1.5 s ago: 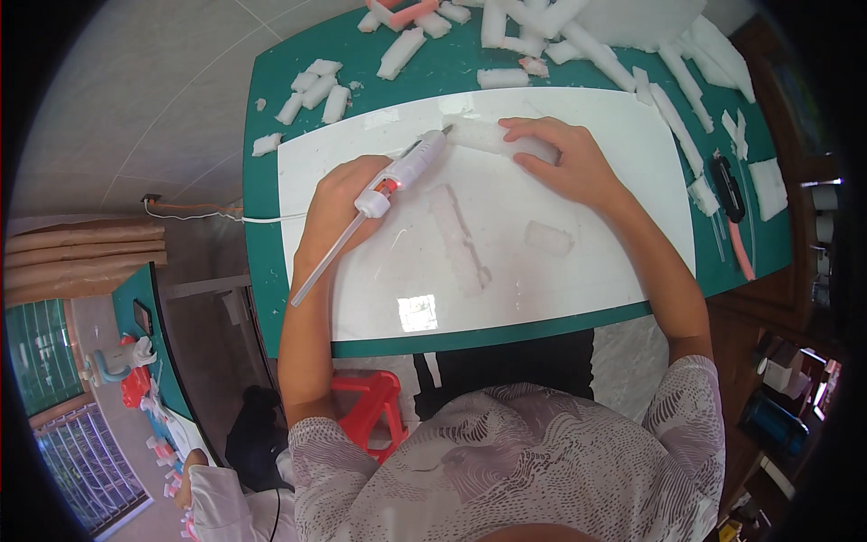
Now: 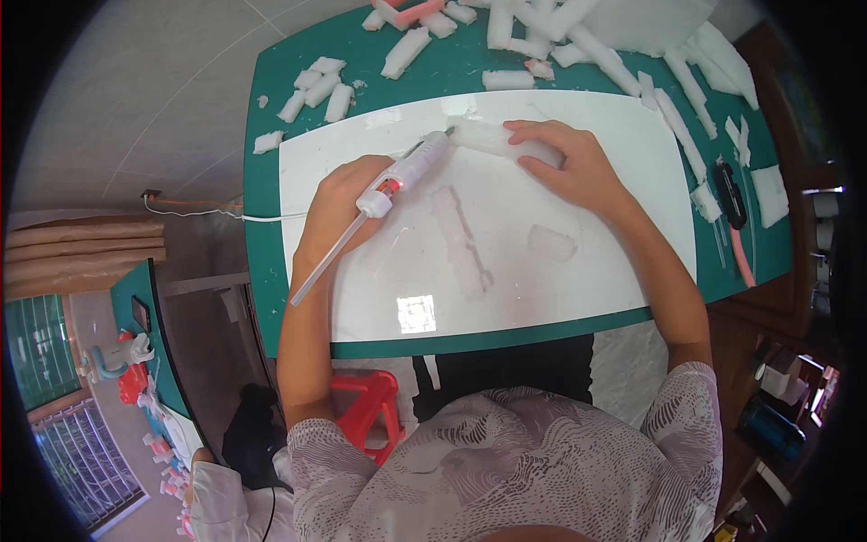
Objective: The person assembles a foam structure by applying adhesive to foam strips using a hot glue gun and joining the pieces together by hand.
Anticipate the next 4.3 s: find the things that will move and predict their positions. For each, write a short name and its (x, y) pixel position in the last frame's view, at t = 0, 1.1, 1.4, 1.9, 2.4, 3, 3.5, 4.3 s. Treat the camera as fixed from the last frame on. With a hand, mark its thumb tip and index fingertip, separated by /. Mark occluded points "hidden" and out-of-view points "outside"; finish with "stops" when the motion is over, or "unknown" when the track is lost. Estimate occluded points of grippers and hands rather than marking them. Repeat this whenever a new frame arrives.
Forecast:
white hot glue gun: (405, 172) (401, 170) (410, 173) (407, 170) (406, 171) (401, 167) (394, 163) (387, 158)
left hand: (390, 194)/(393, 170) (388, 191)/(390, 165) (391, 195)/(396, 167) (392, 194)/(393, 167) (391, 193)/(391, 168) (386, 192)/(388, 165) (382, 189)/(383, 161) (377, 188)/(377, 162)

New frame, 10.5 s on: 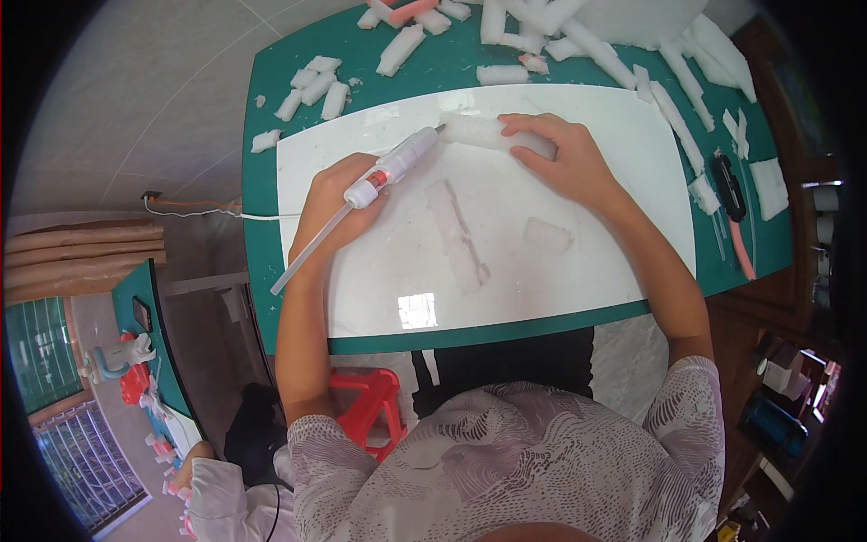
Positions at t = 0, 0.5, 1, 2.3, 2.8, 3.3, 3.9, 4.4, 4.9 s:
white hot glue gun: (393, 164) (394, 165) (394, 164) (389, 159) (373, 138) (386, 133) (419, 134) (444, 136) (443, 142)
short white foam piece: (303, 79) (303, 79) (303, 79) (303, 79) (303, 79) (303, 79) (303, 79) (303, 79) (301, 57)
left hand: (381, 194)/(381, 171) (382, 196)/(380, 173) (381, 195)/(381, 173) (374, 184)/(378, 160) (364, 163)/(362, 142) (370, 159)/(370, 139) (394, 158)/(391, 149) (417, 162)/(414, 149) (419, 165)/(415, 152)
right hand: (521, 152)/(509, 134) (521, 152)/(509, 134) (518, 152)/(508, 133) (519, 153)/(507, 134) (522, 155)/(506, 122) (535, 92)/(514, 55) (340, 57)/(319, 50) (327, 62)/(304, 62) (312, 53)/(300, 49)

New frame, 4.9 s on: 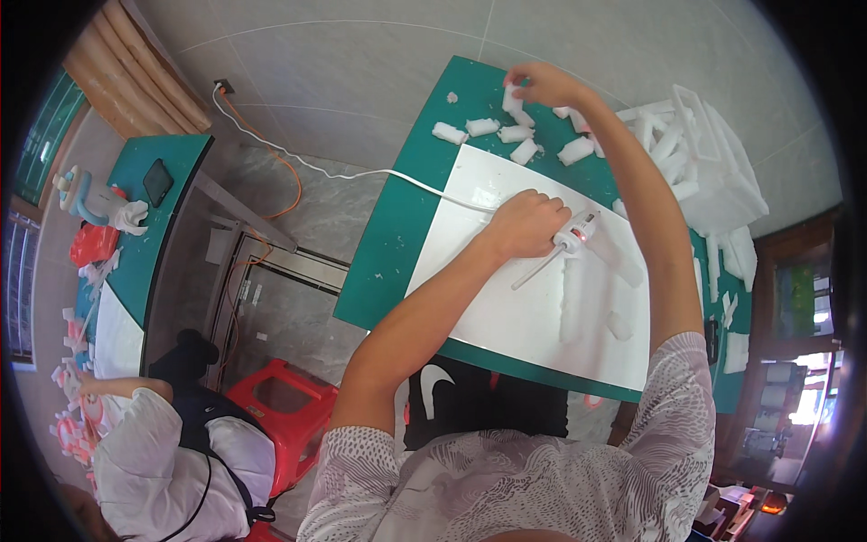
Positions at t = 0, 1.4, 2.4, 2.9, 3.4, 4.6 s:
white hot glue gun: (577, 232) (554, 213) (551, 212) (549, 209) stops
short white foam piece: (513, 98) (602, 227) (598, 229) (606, 230) (622, 270) (640, 264)
left hand: (550, 236)/(554, 226) (529, 225)/(532, 210) (526, 218)/(534, 209) (526, 216)/(533, 207) stops
right hand: (516, 100)/(506, 88) (602, 236)/(603, 216) (600, 238)/(600, 216) (607, 257)/(624, 211) (633, 260)/(617, 245) (623, 277)/(647, 228)

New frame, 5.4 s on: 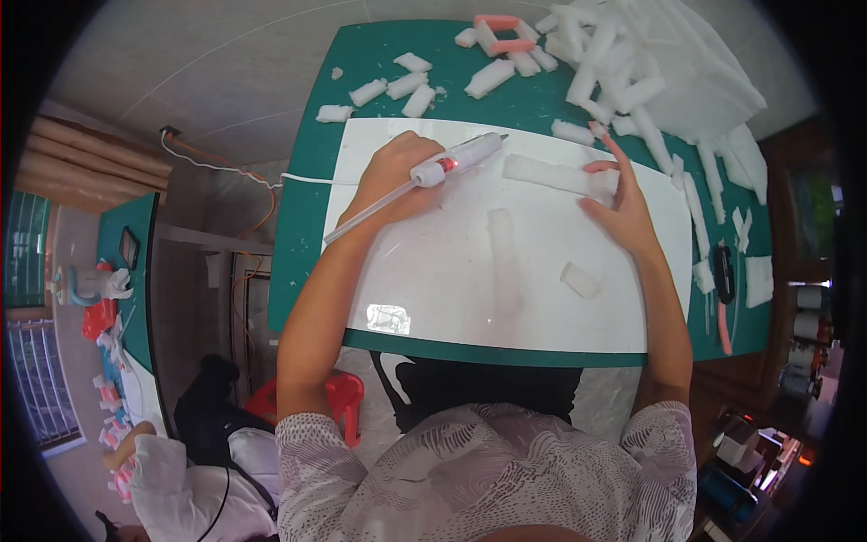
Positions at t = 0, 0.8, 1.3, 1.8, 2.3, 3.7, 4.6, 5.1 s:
left hand: (433, 176)/(438, 164) (431, 188)/(432, 181) (430, 189)/(431, 181) unknown

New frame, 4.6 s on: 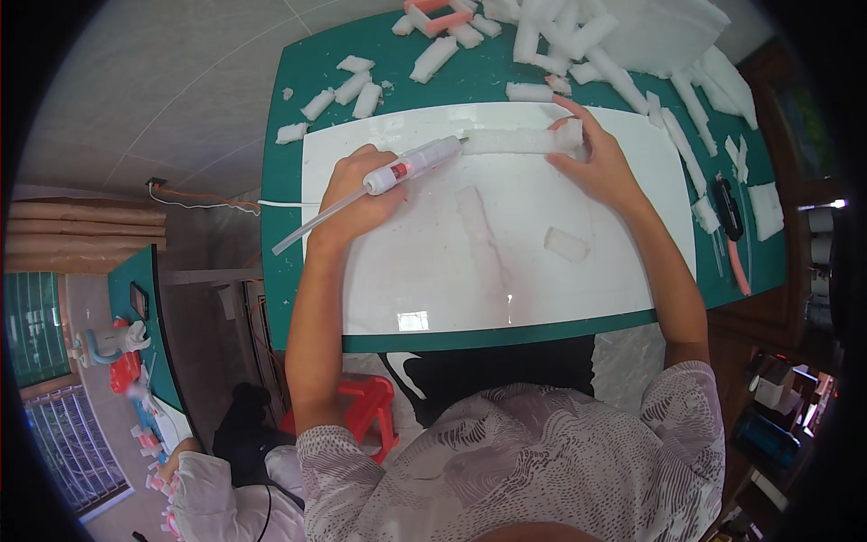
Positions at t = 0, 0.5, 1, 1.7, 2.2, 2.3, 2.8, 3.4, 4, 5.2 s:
left hand: (400, 190)/(397, 181) (397, 187)/(394, 181) (394, 183)/(395, 173) (395, 180)/(391, 178) (395, 182)/(389, 183) (396, 182)/(389, 183) (395, 182)/(387, 183) (397, 187)/(389, 185) (390, 186)/(385, 183) (330, 134)/(333, 120)

